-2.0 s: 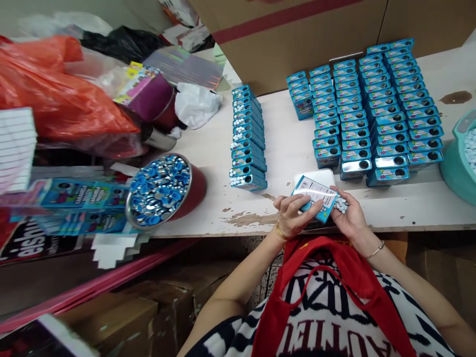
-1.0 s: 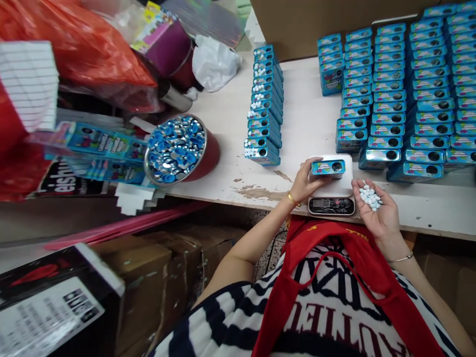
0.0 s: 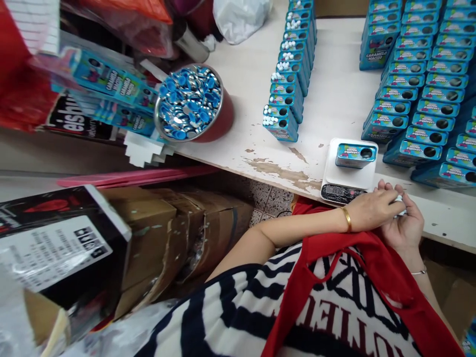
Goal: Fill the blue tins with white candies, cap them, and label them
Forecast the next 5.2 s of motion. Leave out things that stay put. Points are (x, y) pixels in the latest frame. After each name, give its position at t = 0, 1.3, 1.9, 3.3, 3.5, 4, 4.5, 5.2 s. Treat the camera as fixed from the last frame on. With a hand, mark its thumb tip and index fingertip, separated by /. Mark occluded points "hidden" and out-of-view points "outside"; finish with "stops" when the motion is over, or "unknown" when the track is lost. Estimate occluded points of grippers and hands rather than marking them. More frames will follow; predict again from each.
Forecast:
handful of white candies: (399, 204) (390, 193) (400, 201) (401, 195) (404, 198) (400, 200) (385, 201) (386, 199)
left hand: (397, 209)/(396, 208) (378, 163)/(384, 159) (406, 217)/(405, 217) (344, 135)/(343, 141) (341, 138)/(340, 141) (345, 142)/(346, 144) (382, 190)/(380, 187) (372, 151)/(366, 151)
right hand: (402, 195)/(399, 188) (397, 184)/(395, 176) (405, 200)/(403, 192) (411, 187)/(408, 178) (413, 191)/(411, 182) (409, 192)/(405, 183) (390, 191)/(391, 180) (394, 189)/(388, 177)

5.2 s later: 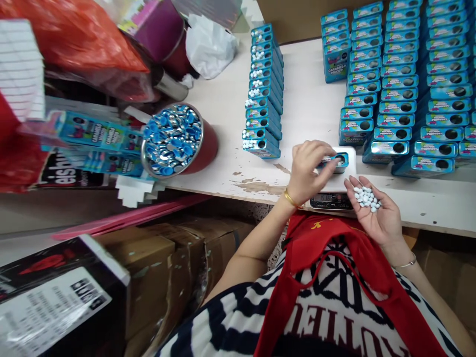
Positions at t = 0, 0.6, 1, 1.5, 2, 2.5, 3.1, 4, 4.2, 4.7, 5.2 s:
blue candy tin: (336, 162) (336, 162) (336, 162) (336, 162) (331, 160) (322, 89) (334, 68) stops
blue candy tin: (260, 148) (260, 148) (260, 148) (260, 148) (260, 148) (260, 148) (260, 148) (346, 160) (348, 159) (334, 161) (334, 161)
handful of white candies: (367, 198) (378, 197) (377, 198) (377, 198) (377, 196) (385, 196) (373, 193) (381, 207) (381, 207) (379, 205) (378, 202)
left hand: (338, 158)/(334, 158) (319, 157)/(315, 151) (330, 171)/(327, 145) (310, 154)/(312, 148) (327, 169)/(326, 150) (321, 96)/(319, 81) (284, 124)/(274, 108) (346, 165)/(345, 161) (352, 172)/(350, 163) (381, 210)/(382, 210) (372, 206)/(373, 195)
right hand: (372, 187)/(364, 176) (383, 187)/(377, 176) (382, 187)/(374, 178) (382, 187)/(374, 177) (382, 187)/(374, 177) (389, 187)/(383, 175) (377, 185)/(370, 173) (385, 198)/(377, 186) (386, 198)/(379, 185) (379, 196)/(370, 187) (375, 192)/(370, 183)

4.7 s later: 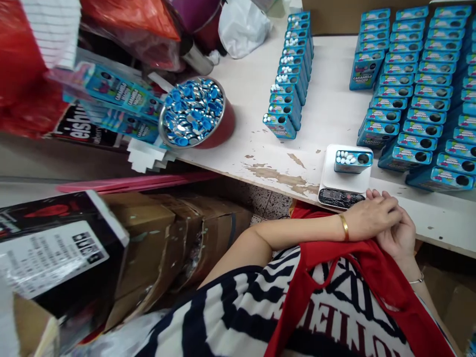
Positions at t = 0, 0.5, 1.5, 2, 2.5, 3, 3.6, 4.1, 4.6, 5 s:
blue candy tin: (353, 161) (353, 161) (365, 166) (350, 157) (348, 159) (348, 159) (348, 159) (350, 88) (364, 79) (364, 79)
handful of white candies: (391, 211) (389, 209) (380, 189) (388, 192) (391, 198) (389, 197) (387, 196) (393, 198) (391, 197) (382, 201)
left hand: (393, 216)/(391, 217) (387, 209)/(390, 199) (364, 181)/(379, 177) (351, 168)/(343, 149) (326, 159)/(328, 139) (310, 146)/(316, 146) (340, 172)/(339, 144) (348, 95)/(350, 80) (328, 91)/(324, 75) (293, 130)/(288, 131)
right hand: (392, 203)/(383, 192) (388, 198)/(385, 188) (384, 175)/(385, 168) (395, 184)/(394, 176) (399, 190)/(397, 181) (398, 189)/(395, 180) (394, 188)/(390, 179) (400, 190)/(397, 181) (397, 188)/(391, 179) (388, 193)/(382, 184)

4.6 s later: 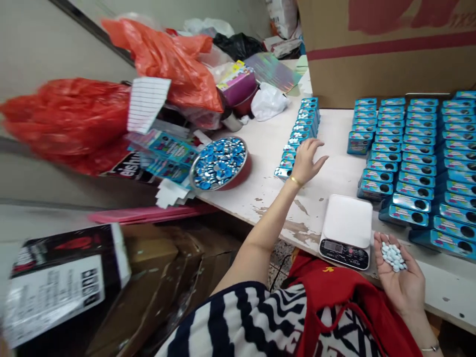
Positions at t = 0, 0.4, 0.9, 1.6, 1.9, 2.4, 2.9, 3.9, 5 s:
blue candy tin: (283, 175) (291, 175) (364, 216) (353, 221) stops
handful of white candies: (393, 257) (384, 261) (397, 274) (392, 267) (388, 264) (382, 260) (379, 261) (382, 261) (396, 265)
left hand: (328, 157)/(324, 145) (298, 184)/(294, 185) (364, 228)/(362, 221) (321, 215)/(319, 209) (338, 230)/(335, 210) (344, 243)/(342, 212) (364, 245)/(367, 216) (374, 254)/(374, 256) (322, 209)/(320, 209)
right hand: (397, 246)/(391, 236) (389, 252)/(382, 241) (404, 265)/(397, 253) (399, 257)/(392, 247) (395, 255)/(389, 245) (388, 250)/(382, 241) (384, 249)/(379, 240) (385, 250)/(383, 242) (406, 253)/(398, 244)

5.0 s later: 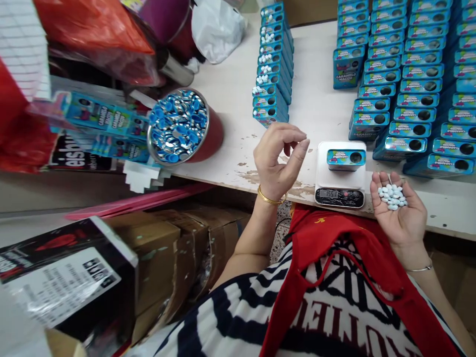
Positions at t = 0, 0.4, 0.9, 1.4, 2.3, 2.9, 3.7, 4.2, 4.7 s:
blue candy tin: (346, 160) (346, 160) (328, 91) (348, 79) stops
blue candy tin: (269, 116) (269, 116) (269, 116) (269, 116) (358, 151) (344, 158) (358, 171) (351, 175) (337, 162)
handful of white candies: (392, 196) (388, 196) (397, 197) (395, 196) (393, 207) (388, 203) (374, 191) (375, 190) (389, 191)
left hand: (307, 141)/(305, 144) (326, 157)/(324, 140) (329, 102)/(327, 88) (311, 93)/(309, 82) (358, 162)/(357, 158) (305, 152)/(301, 144) (351, 180)/(367, 174) (345, 183)/(362, 181) (340, 171)/(335, 155)
right hand: (403, 183)/(395, 176) (399, 184)/(390, 175) (407, 186)/(400, 176) (402, 185)/(396, 174) (403, 195)/(395, 185) (397, 191)/(389, 181) (377, 176)/(374, 170) (375, 176)/(373, 168) (398, 181)/(400, 175)

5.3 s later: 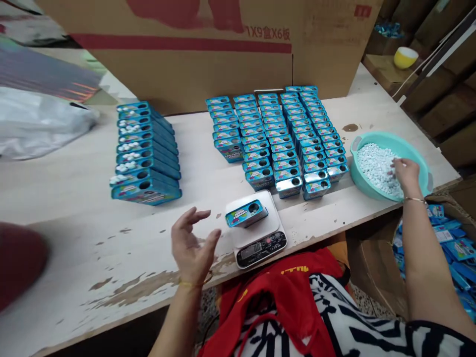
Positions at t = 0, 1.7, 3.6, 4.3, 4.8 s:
left hand: (219, 232)/(194, 212) (201, 240)/(202, 236) (213, 256)/(215, 251) stops
right hand: (392, 162)/(389, 165) (372, 182)/(376, 181) (226, 220)/(234, 219) unknown

